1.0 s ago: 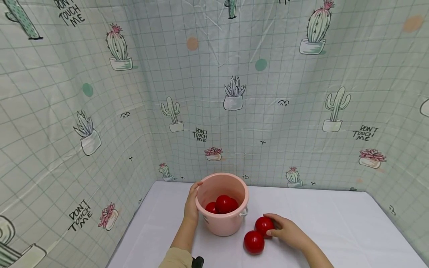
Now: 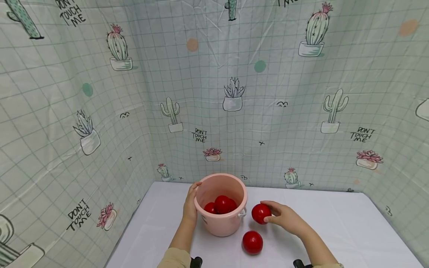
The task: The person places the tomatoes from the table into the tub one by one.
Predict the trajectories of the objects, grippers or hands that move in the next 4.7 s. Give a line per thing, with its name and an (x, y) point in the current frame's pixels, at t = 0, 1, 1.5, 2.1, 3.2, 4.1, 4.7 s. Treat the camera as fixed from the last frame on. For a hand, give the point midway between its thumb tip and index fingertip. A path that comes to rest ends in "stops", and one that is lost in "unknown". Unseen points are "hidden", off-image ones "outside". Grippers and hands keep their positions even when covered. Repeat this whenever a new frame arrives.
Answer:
red tomato: (261, 214) (259, 187) (253, 180) (240, 175) (221, 182) (217, 197) (211, 209)
right hand: (262, 208) (261, 184) (255, 177) (242, 171) (222, 178) (217, 194) (216, 192)

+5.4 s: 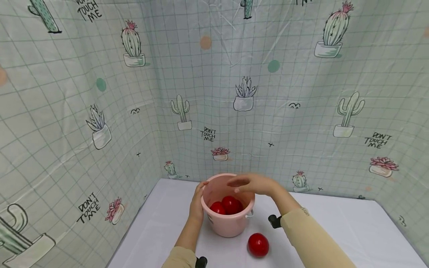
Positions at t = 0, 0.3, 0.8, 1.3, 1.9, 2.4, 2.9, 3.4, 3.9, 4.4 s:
red tomato: (258, 245) (258, 245) (258, 245) (258, 245) (259, 245) (259, 244) (260, 238) (264, 227) (266, 210) (266, 196)
right hand: (232, 186) (247, 183) (258, 206) (257, 223) (256, 233) (257, 237) (258, 231) (262, 219) (265, 203) (265, 191)

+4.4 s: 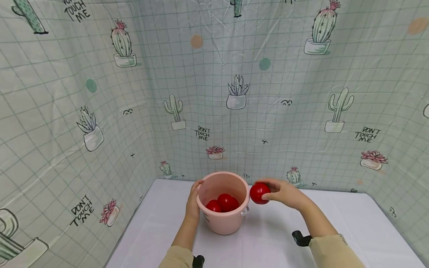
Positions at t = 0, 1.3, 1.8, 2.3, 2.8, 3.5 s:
red tomato: (260, 193) (233, 179) (224, 187) (223, 192) (224, 198) (224, 198)
right hand: (259, 188) (232, 175) (223, 182) (220, 187) (221, 184) (245, 187)

